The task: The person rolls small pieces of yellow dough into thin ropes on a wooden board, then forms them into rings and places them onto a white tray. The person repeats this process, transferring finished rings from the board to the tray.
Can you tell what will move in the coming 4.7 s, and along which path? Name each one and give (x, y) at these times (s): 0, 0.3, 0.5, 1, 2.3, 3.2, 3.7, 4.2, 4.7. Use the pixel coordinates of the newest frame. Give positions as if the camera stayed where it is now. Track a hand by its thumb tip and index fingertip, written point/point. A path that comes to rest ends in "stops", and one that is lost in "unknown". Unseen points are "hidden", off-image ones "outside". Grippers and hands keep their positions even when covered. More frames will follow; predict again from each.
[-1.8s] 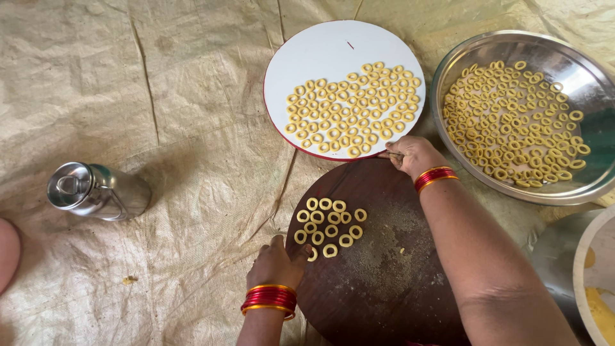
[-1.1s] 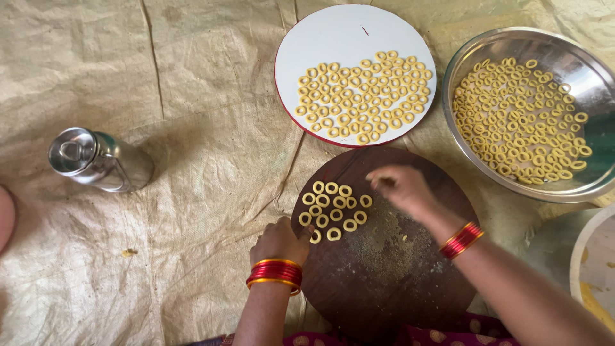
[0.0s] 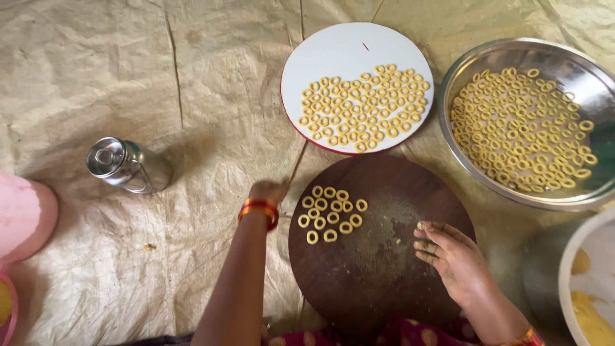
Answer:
white round tray with red rim: (357, 88) (351, 91) (350, 96) (340, 92) (345, 98) (345, 97) (346, 100) stops
left hand: (287, 180)/(280, 196) (271, 109)/(279, 129) (275, 108)/(280, 124) (270, 114)/(275, 124) (277, 121)/(276, 130) (297, 142)/(295, 144) (279, 122)/(275, 122) (302, 147)/(291, 148) (279, 125)/(277, 134)
right hand: (430, 228)/(423, 228) (428, 235)/(420, 235) (419, 242)/(410, 242) (405, 242)/(396, 245) (391, 150)/(391, 152) (408, 126)/(405, 127) (392, 152)/(388, 151) (411, 104)/(418, 116) (384, 154)/(387, 155)

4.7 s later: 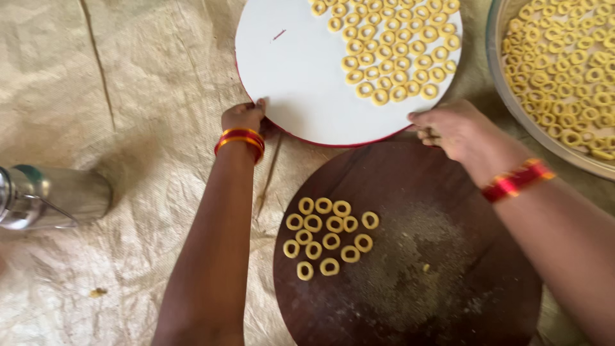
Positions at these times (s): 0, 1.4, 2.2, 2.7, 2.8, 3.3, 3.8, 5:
white round tray with red rim: (349, 48) (363, 49) stops
yellow dough ring: (370, 220) (370, 220) (380, 219) (462, 84) (456, 83) (444, 84) (427, 87) (427, 87)
left hand: (263, 95)/(264, 107) (254, 161)/(261, 159) (308, 216)/(318, 220) (298, 199)/(310, 206) (296, 199)/(308, 207) (294, 199)/(305, 206) (283, 196)/(295, 204) (280, 192)/(294, 200)
right hand: (415, 118)/(417, 118) (466, 190)/(478, 168) (383, 209)/(383, 206) (463, 86)/(472, 81) (461, 81)/(468, 76) (436, 102)/(437, 84) (345, 204)/(347, 200) (356, 203)/(349, 201)

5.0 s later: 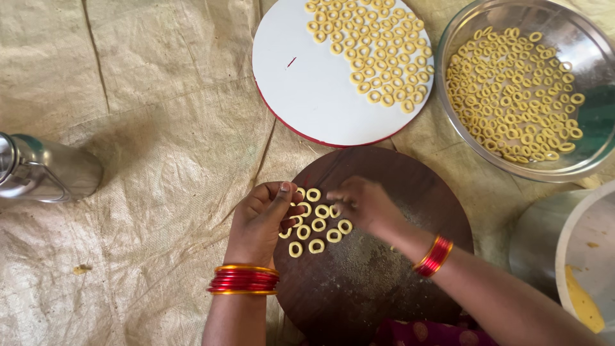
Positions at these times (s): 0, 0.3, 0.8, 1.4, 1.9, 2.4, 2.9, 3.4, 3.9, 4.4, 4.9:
yellow dough ring: (334, 210) (346, 190) (395, 109) (392, 113) stops
yellow dough ring: (345, 227) (345, 227) (345, 227) (345, 228) (378, 109) stops
yellow dough ring: (333, 235) (333, 235) (333, 235) (333, 235) (333, 235) (333, 235) (341, 208) (386, 120) (385, 120) (381, 125) (381, 125)
yellow dough ring: (313, 195) (313, 195) (313, 195) (313, 195) (313, 195) (313, 195) (313, 195) (313, 195) (313, 195) (316, 198) (362, 112)
right hand: (339, 197)/(332, 195) (352, 190)/(347, 188) (401, 108)/(403, 104) (349, 227)/(346, 220) (379, 110)/(382, 103) (342, 199)/(340, 196) (350, 206)/(346, 200) (391, 116)/(394, 110) (390, 116)/(387, 98) (323, 195)/(319, 187) (362, 114)/(363, 109)

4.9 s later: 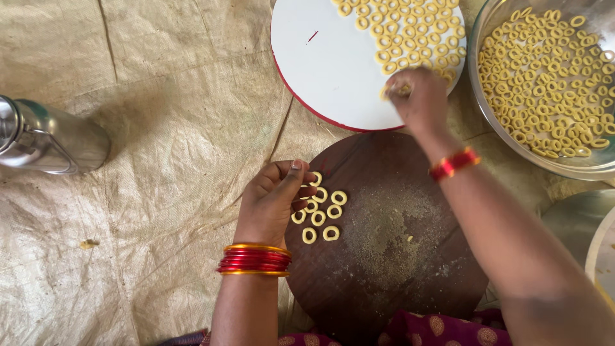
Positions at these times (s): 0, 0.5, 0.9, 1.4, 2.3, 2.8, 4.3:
yellow dough ring: (339, 198) (339, 198) (335, 199) (383, 110) (384, 101) stops
yellow dough ring: (316, 179) (316, 179) (316, 179) (316, 179) (315, 184) (388, 115) hidden
yellow dough ring: (320, 194) (320, 194) (320, 194) (320, 194) (320, 194) (320, 194) (367, 74)
right hand: (386, 94)/(387, 89) (392, 78)/(388, 67) (334, 202)/(330, 193) (382, 107)/(383, 101) (319, 179)/(319, 176) (394, 109)/(395, 102) (378, 69)/(367, 67)

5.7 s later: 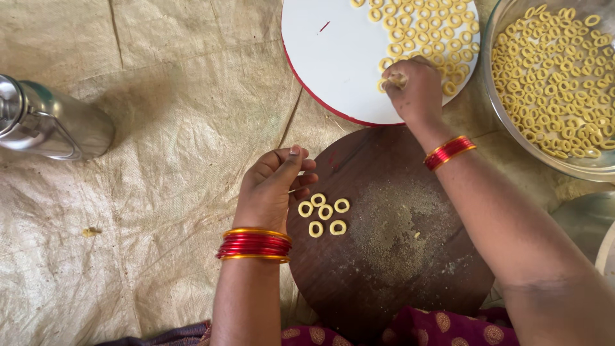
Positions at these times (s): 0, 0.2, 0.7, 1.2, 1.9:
yellow dough ring: (341, 206) (341, 206) (341, 206) (377, 113) (388, 92)
left hand: (298, 148)/(305, 156) (297, 147)/(305, 156) (297, 149)/(304, 157) (304, 152)/(311, 162) (314, 154)/(320, 163)
right hand: (386, 84)/(387, 76) (387, 79)/(387, 70) (337, 187)/(337, 183) (378, 112)/(381, 109) (340, 176)/(336, 169)

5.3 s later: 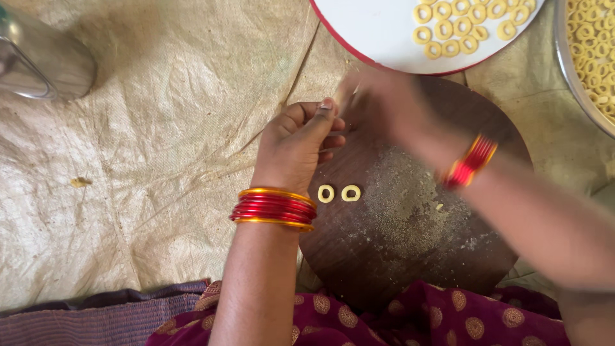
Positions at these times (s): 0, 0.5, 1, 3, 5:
left hand: (330, 103)/(334, 116) (335, 101)/(337, 116) (330, 97)/(334, 111) (328, 94)/(334, 112) (322, 91)/(327, 108)

